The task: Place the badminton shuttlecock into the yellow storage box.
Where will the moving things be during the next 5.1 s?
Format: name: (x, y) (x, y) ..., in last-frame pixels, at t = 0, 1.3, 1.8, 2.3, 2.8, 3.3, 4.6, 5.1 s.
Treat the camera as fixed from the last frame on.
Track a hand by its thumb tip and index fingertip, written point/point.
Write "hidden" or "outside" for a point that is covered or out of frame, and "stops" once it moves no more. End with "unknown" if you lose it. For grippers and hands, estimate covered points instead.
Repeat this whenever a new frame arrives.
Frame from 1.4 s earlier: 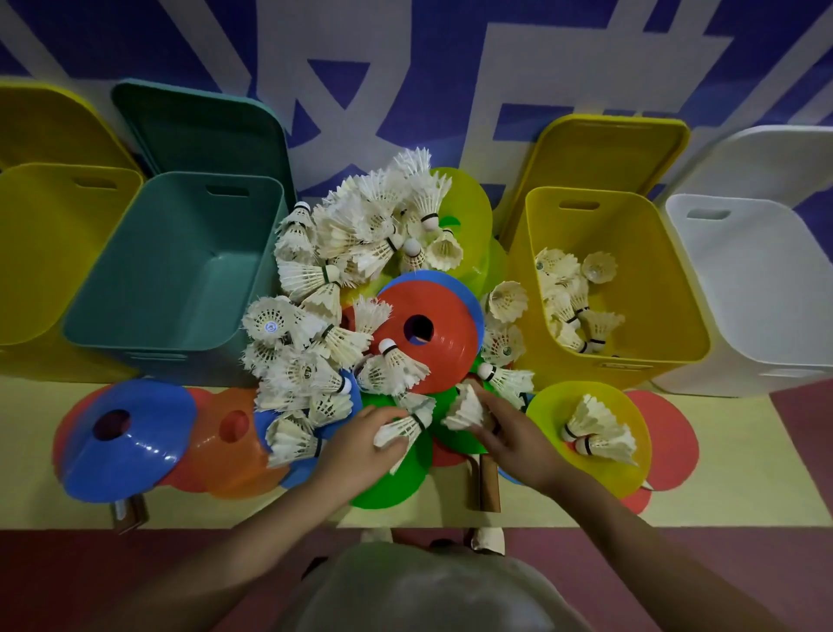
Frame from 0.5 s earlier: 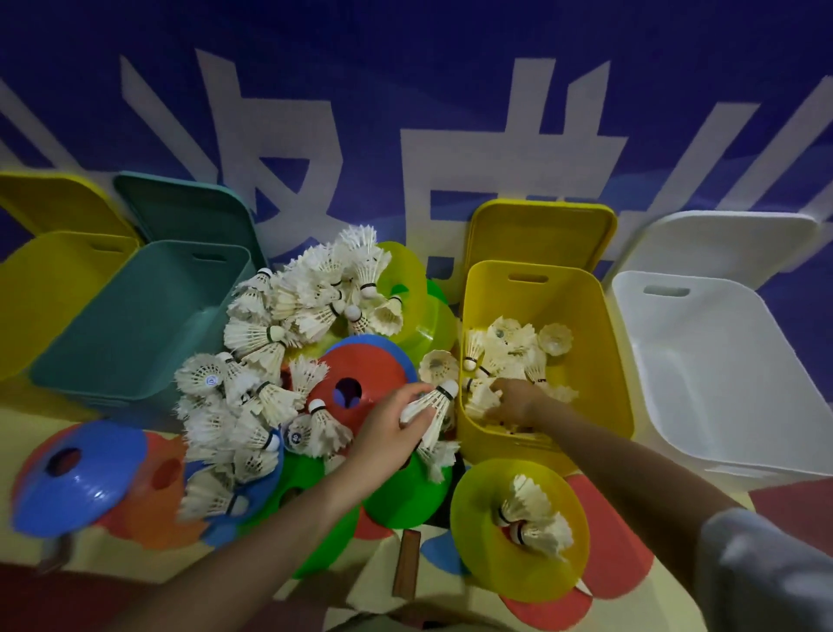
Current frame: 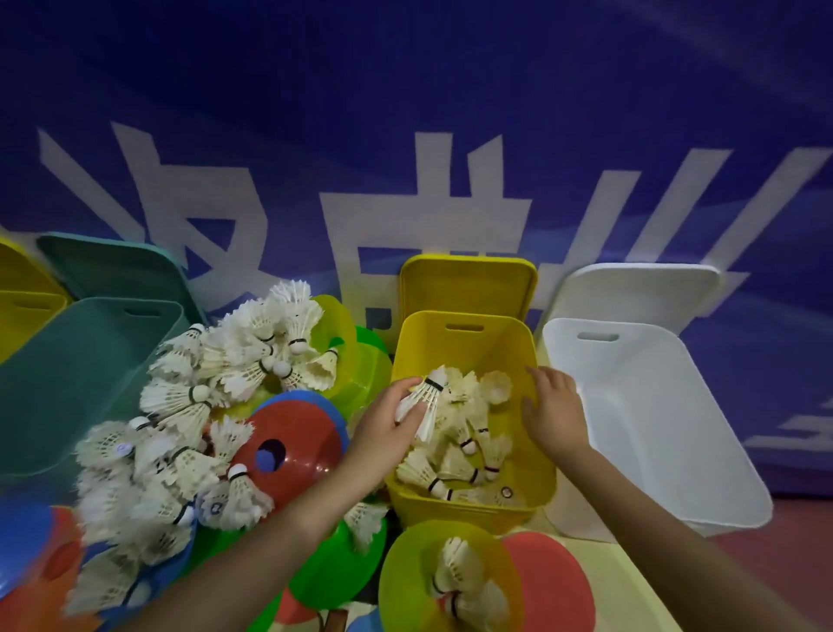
white shuttlecock: (364, 520) (364, 520) (364, 520) (366, 525) (343, 509) (369, 418) (444, 381) (435, 396)
white shuttlecock: (456, 566) (456, 566) (454, 567) (454, 560) (417, 537) (485, 405) hidden hidden
left hand: (422, 400)/(424, 377) (434, 409)/(445, 390) (346, 512)/(361, 495) (348, 528)/(374, 490) (341, 524)/(348, 470) (370, 433)/(359, 389) (442, 393)/(424, 375) (437, 426)/(428, 433)
right hand: (526, 396)/(530, 369) (517, 416)/(523, 389) (440, 601)/(436, 566) (444, 583)/(439, 547) (405, 563)/(402, 518) (472, 414)/(478, 393) (543, 386)/(551, 365) (542, 386)/(542, 367)

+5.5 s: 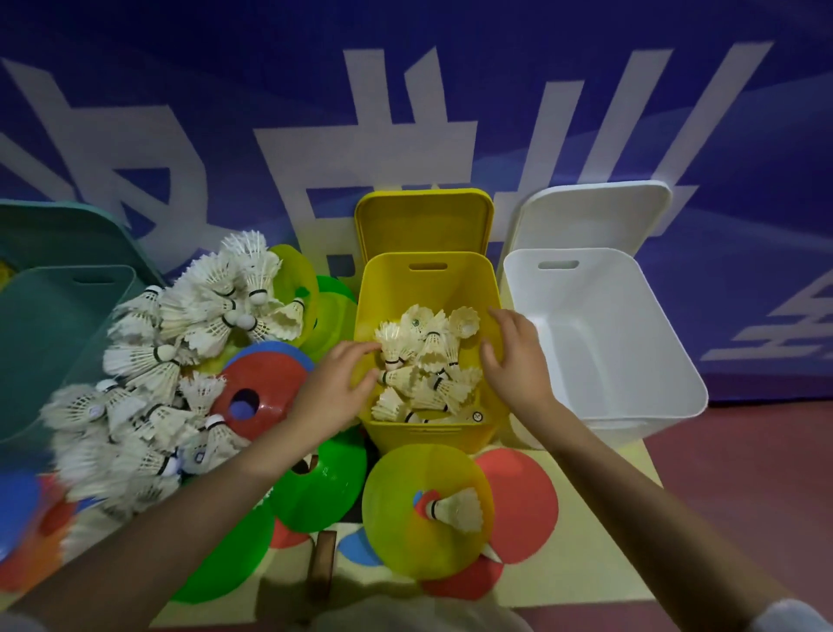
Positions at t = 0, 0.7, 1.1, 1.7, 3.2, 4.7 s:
white shuttlecock: (457, 510) (436, 508) (354, 488) (308, 490) (455, 316) hidden
white shuttlecock: (223, 439) (227, 448) (229, 454) (235, 439) (382, 327) hidden
left hand: (376, 367)/(378, 341) (248, 439)/(254, 419) (228, 472)/(231, 430) (241, 451)/(236, 415) (396, 329)/(376, 304) (200, 378)/(207, 358)
right hand: (484, 338)/(489, 310) (434, 511)/(437, 487) (335, 491)/(348, 483) (289, 489)/(304, 486) (446, 318)/(448, 294) (298, 371)/(297, 354)

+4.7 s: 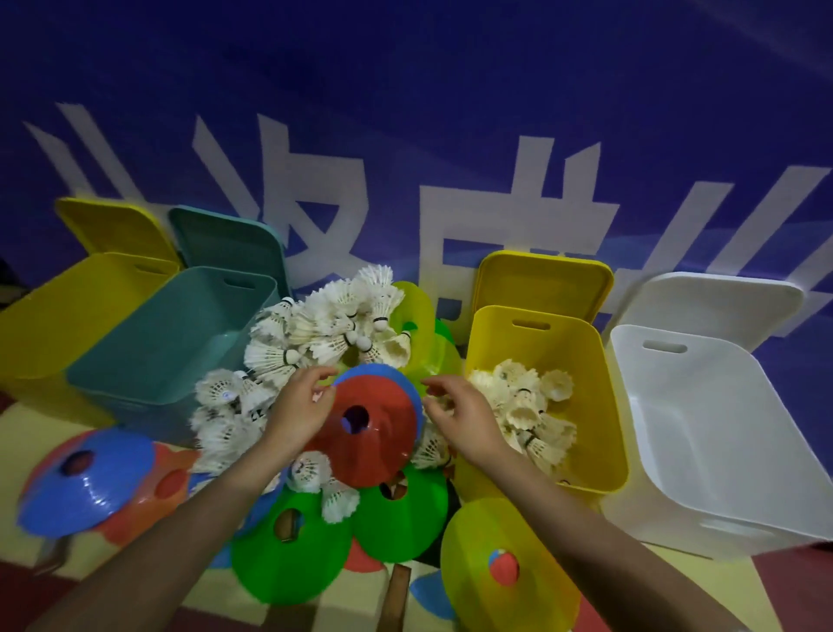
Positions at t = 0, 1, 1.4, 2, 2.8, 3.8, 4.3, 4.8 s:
white shuttlecock: hidden (286, 425) (292, 420) (438, 376) (508, 428) hidden hidden hidden
white shuttlecock: hidden (226, 440) (223, 425) (351, 384) (469, 389) (501, 367) hidden hidden
left hand: (331, 385)/(338, 369) (233, 451)/(242, 409) (233, 432)/(234, 384) (359, 389)/(356, 352) (474, 391)/(459, 356) (511, 364)/(490, 348) (495, 363)/(491, 338) (308, 375)/(318, 360)
right hand: (422, 397)/(420, 382) (275, 439)/(300, 411) (279, 440)/(302, 404) (426, 388)/(444, 366) (505, 440)/(509, 416) (606, 369)/(607, 364) (583, 363)/(593, 348) (367, 420)/(364, 404)

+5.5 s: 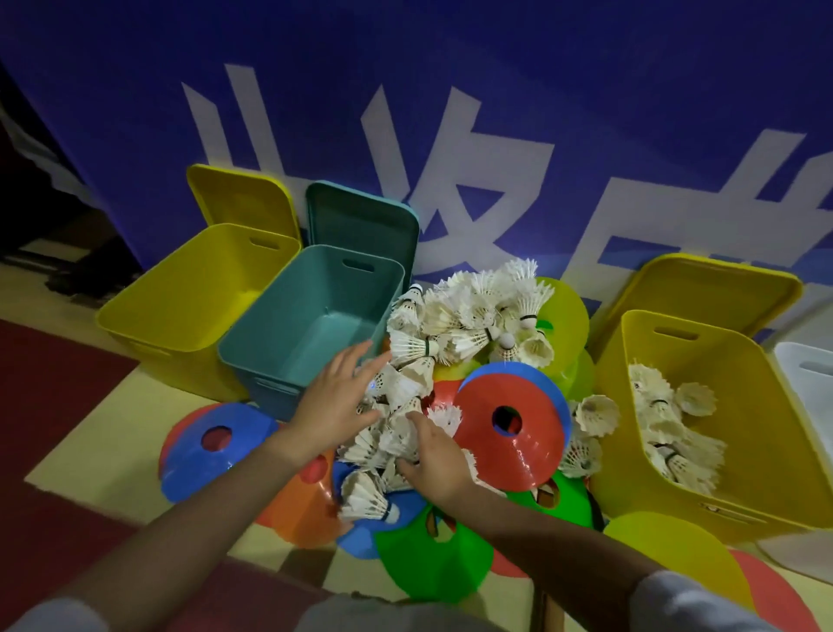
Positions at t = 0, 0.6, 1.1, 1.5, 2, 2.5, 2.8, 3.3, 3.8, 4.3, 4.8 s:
white shuttlecock with sticker: (377, 381) (385, 357) (484, 336) (627, 363) (670, 382) (678, 407) (652, 431) hidden hidden hidden hidden
white shuttlecock: (402, 437) (453, 414) (563, 377) (709, 399) (712, 400) hidden hidden hidden hidden hidden hidden
white shuttlecock: (596, 414) (596, 414) (596, 414) (596, 414) (596, 414) (596, 414) (596, 414) (594, 410) (592, 405) (589, 401) (594, 369)
left hand: (385, 412)/(387, 349) (399, 368)/(405, 333) (500, 345)/(501, 315) (646, 368)/(640, 342) (691, 385)/(679, 360) (696, 403)/(685, 380) (670, 430)/(655, 407) (690, 382)/(683, 368) (495, 379)/(499, 366) (473, 435)/(479, 396) (456, 435)/(468, 399)
right hand: (400, 457)/(408, 411) (446, 420)/(477, 380) (549, 380)/(581, 349) (699, 403)/(728, 376) (714, 412)/(737, 383) (771, 386)/(786, 362) (784, 399)/(794, 380) (767, 391)/(766, 368) (583, 396)/(574, 372) (576, 427)/(572, 382) (583, 384)/(602, 353)

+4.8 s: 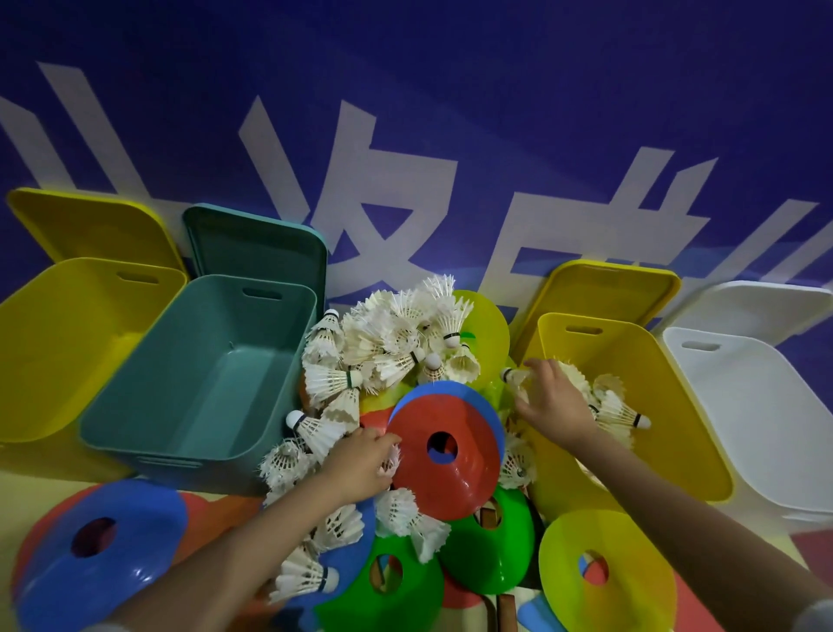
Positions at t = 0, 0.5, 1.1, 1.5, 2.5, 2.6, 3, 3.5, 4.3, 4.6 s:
white shuttlecock: (519, 381) (564, 383) (636, 426) (598, 429) hidden hidden hidden hidden hidden hidden
white shuttlecock: (387, 459) (431, 430) (566, 416) (574, 421) (617, 370) (607, 372) (589, 375) hidden hidden hidden
white shuttlecock: (316, 433) (316, 433) (316, 433) (316, 433) (316, 433) (316, 433) (316, 433) (316, 433) (316, 433) (333, 438)
white shuttlecock: (342, 409) (342, 409) (342, 409) (342, 409) (342, 409) (342, 409) (342, 409) (342, 409) (342, 409) (370, 397)
left hand: (391, 472)/(401, 430) (448, 436)/(442, 400) (582, 415)/(564, 387) (588, 419)/(566, 389) (627, 363)/(613, 346) (612, 367)/(598, 349) (595, 370)/(585, 346) (535, 372)/(536, 352) (306, 445)/(312, 417) (327, 455)/(343, 409)
right hand: (511, 398)/(525, 363) (565, 389)/(574, 372) (649, 427)/(656, 411) (602, 443)/(601, 420) (682, 396)/(675, 387) (680, 397)/(675, 387) (682, 396)/(675, 388) (646, 390)/(639, 372) (382, 415)/(382, 400) (363, 398)/(382, 399)

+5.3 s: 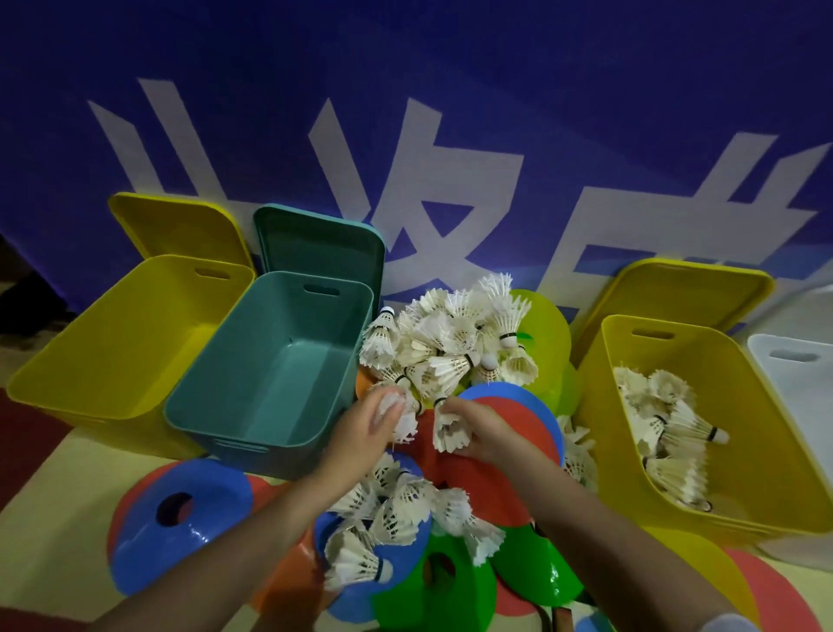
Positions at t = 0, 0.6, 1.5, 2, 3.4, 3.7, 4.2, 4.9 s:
white shuttlecock: (394, 412) (474, 419) (600, 402) (659, 375) hidden hidden hidden hidden
white shuttlecock: (450, 427) (576, 436) (605, 382) hidden hidden hidden hidden hidden
white shuttlecock: hidden hidden hidden hidden hidden hidden (414, 487) (433, 453)
white shuttlecock: hidden hidden hidden hidden hidden hidden (450, 514) (492, 473)
left hand: (398, 397)/(403, 389) (494, 408)/(485, 392) (616, 396)/(601, 378) (683, 376)/(658, 352) (513, 420)/(512, 395) (421, 471)/(419, 444) (436, 480)/(413, 473) (451, 449)/(440, 422)
right hand: (437, 412)/(440, 418) (573, 422)/(566, 416) (606, 356)/(604, 367) (749, 363)/(749, 345) (600, 402)/(585, 385) (498, 449)/(485, 431) (443, 541)/(450, 483) (488, 477)/(500, 446)

